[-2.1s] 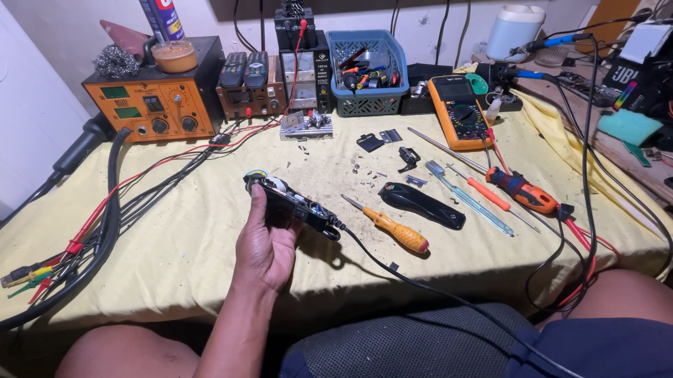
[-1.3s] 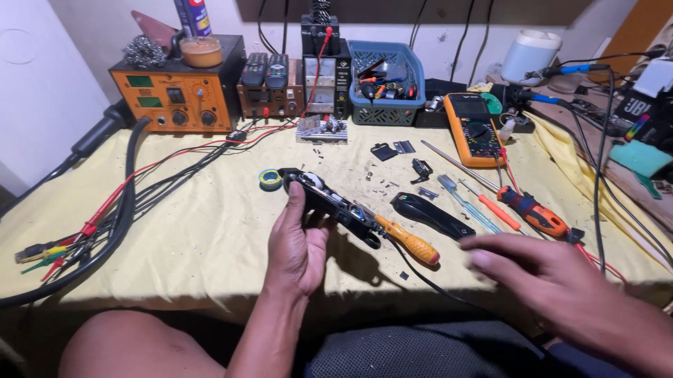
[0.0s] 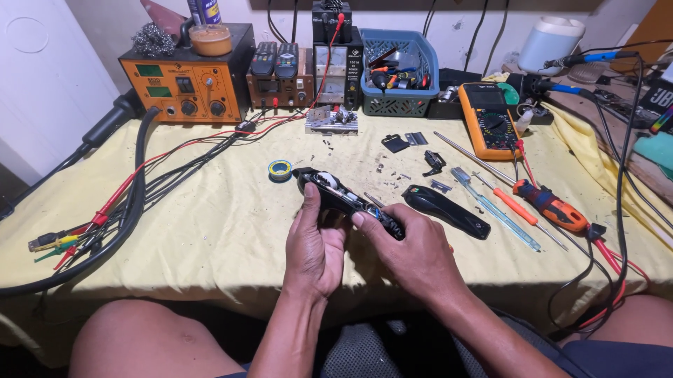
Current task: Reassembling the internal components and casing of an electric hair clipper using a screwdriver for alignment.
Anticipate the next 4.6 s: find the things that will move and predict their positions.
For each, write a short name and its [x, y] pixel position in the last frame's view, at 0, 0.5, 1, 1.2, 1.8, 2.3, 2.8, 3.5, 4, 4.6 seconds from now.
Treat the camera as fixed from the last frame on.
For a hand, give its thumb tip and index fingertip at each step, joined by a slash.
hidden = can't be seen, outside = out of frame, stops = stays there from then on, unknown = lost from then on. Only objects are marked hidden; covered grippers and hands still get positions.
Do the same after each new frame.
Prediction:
opened black corded hair clipper: [345, 202] [347, 200] [347, 200] [344, 198] [323, 210] [325, 210] [328, 210] stops
left hand: [310, 181]/[327, 180] [313, 181]/[329, 178] [310, 181]/[327, 177] [304, 179]/[324, 173] [290, 186]/[325, 173] [292, 184]/[328, 172] [296, 183]/[338, 174] [299, 182]/[350, 179] [301, 183]/[342, 176] [302, 182]/[342, 177]
right hand: [360, 214]/[373, 222] [359, 215]/[377, 225] [358, 215]/[373, 219] [353, 220]/[369, 217] [358, 256]/[365, 241] [366, 254]/[363, 255] [373, 251]/[365, 254] stops

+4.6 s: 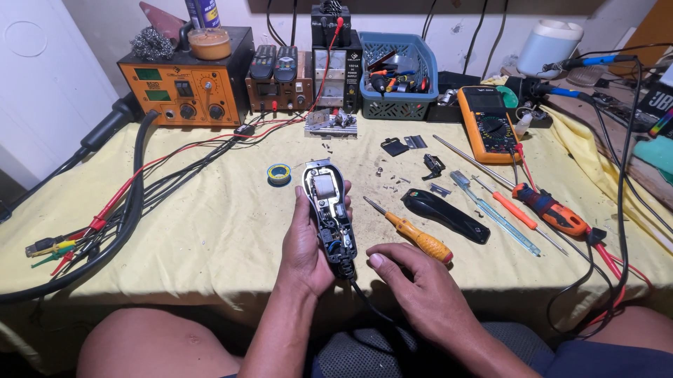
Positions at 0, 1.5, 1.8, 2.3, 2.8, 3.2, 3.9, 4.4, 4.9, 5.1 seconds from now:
thin orange screwdriver: [515, 211] [518, 207] [524, 195] [427, 213] [410, 214] [411, 209] [408, 205] stops
left hand: [299, 186]/[339, 180] [296, 194]/[335, 182] [297, 195]/[337, 183] [306, 190]/[343, 184] [310, 196]/[345, 191] [312, 193]/[343, 188] [309, 197]/[342, 194] [311, 199]/[345, 196] [311, 200]/[347, 197] [309, 195]/[348, 192]
right hand: [373, 257]/[364, 258] [508, 205]/[514, 205] [522, 194]/[519, 207] [418, 209]/[403, 220] [402, 213]/[383, 210] [397, 207]/[383, 210] [392, 202]/[383, 199] [390, 204]/[383, 197] stops

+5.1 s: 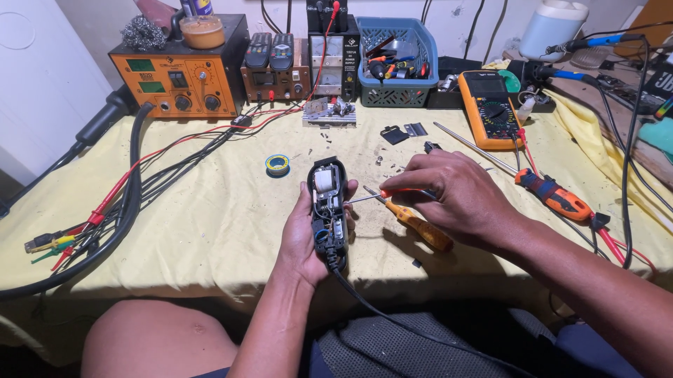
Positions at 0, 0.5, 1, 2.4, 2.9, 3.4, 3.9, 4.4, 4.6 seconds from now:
opened black corded hair clipper: [329, 211] [330, 210] [329, 209] [334, 213] [335, 209] [328, 199] stops
thin orange screwdriver: [406, 190] [408, 190] [473, 173] [513, 198] [511, 199] stops
left hand: [307, 185]/[345, 181] [310, 190]/[347, 186] [303, 181]/[343, 180] [305, 180]/[340, 177] [305, 179]/[331, 175] [293, 172]/[324, 166] [293, 175]/[325, 167] [295, 176]/[325, 168] [289, 181]/[326, 176]
right hand: [392, 195]/[381, 187] [391, 193]/[383, 187] [469, 168]/[459, 161] [506, 194]/[505, 188] [453, 181]/[449, 178] [328, 217]/[347, 223] [330, 213]/[354, 222] [331, 220]/[352, 222] [329, 227]/[351, 228]

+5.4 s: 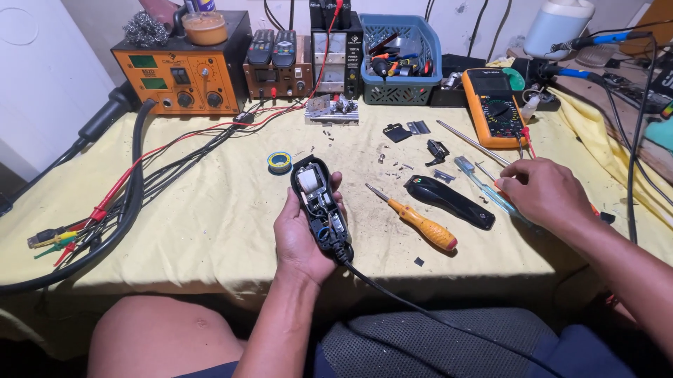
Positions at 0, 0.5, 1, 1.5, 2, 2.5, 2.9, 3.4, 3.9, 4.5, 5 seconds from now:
opened black corded hair clipper: [321, 209] [322, 208] [324, 207] [327, 208] [331, 209] [332, 209] [331, 209] [331, 210] [332, 211] [325, 208] [344, 199]
thin orange screwdriver: [514, 197] [513, 198] [468, 173] [408, 194] [407, 193] [408, 199] [406, 195] [406, 198] [407, 200] [504, 165] [511, 182]
left hand: [292, 186]/[327, 172] [294, 186]/[331, 171] [298, 184]/[335, 172] [301, 186]/[337, 173] [308, 187]/[342, 176] [311, 188]/[345, 182] [312, 188]/[348, 182] [312, 187]/[350, 183] [313, 185]/[353, 182] [294, 179]/[337, 176] [310, 172]/[327, 167]
right hand: [500, 179]/[500, 185] [504, 179]/[502, 186] [459, 167]/[449, 168] [388, 191]/[377, 191] [385, 195]/[375, 190] [384, 190]/[383, 205] [379, 193]/[378, 196] [379, 191]/[374, 196] [383, 190]/[378, 200] [486, 154]/[485, 161] [477, 171]/[478, 167]

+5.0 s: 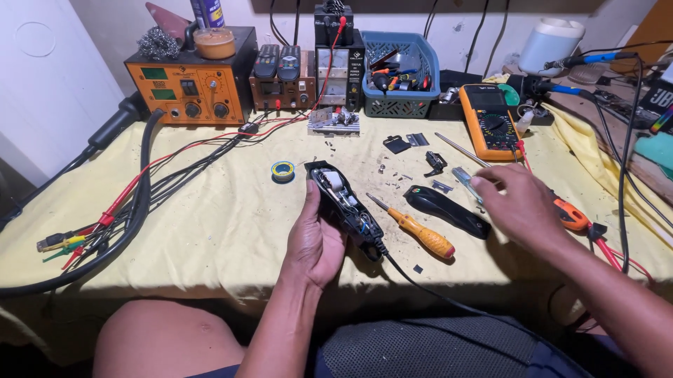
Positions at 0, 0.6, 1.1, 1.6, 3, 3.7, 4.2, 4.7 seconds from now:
opened black corded hair clipper: [345, 208] [345, 196] [345, 194] [343, 199] [329, 209] stops
thin orange screwdriver: [505, 193] [511, 211] stops
left hand: [313, 181]/[329, 176] [313, 177]/[325, 175] [312, 176]/[325, 176] [306, 176]/[328, 171] [297, 189]/[326, 181] stops
right hand: [473, 182]/[474, 178] [357, 210]/[371, 209] [356, 210]/[370, 208] [350, 220]/[363, 212] [655, 354]/[645, 367] [550, 338]/[542, 348] [510, 275]/[504, 282] [609, 331]/[593, 336]

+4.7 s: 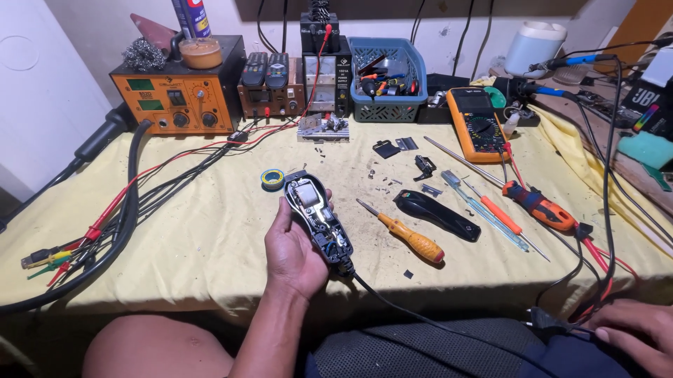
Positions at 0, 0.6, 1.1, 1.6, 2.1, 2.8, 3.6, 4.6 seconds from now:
opened black corded hair clipper: [319, 220] [321, 225] [304, 212] [308, 219] [313, 220] [315, 221] [318, 222] [320, 223]
left hand: [284, 197]/[315, 186] [289, 196]/[325, 189] [272, 187]/[306, 180] [278, 188]/[311, 183] [283, 191]/[322, 185] [287, 188]/[321, 184] [291, 185]/[326, 186] [294, 185]/[328, 186]
right hand: [600, 331]/[585, 336] [583, 324]/[573, 321] [491, 255]/[479, 253] [514, 210]/[509, 214] [511, 218]/[508, 218] [511, 218]/[509, 218] [512, 218]/[509, 218] [509, 198]/[504, 203]

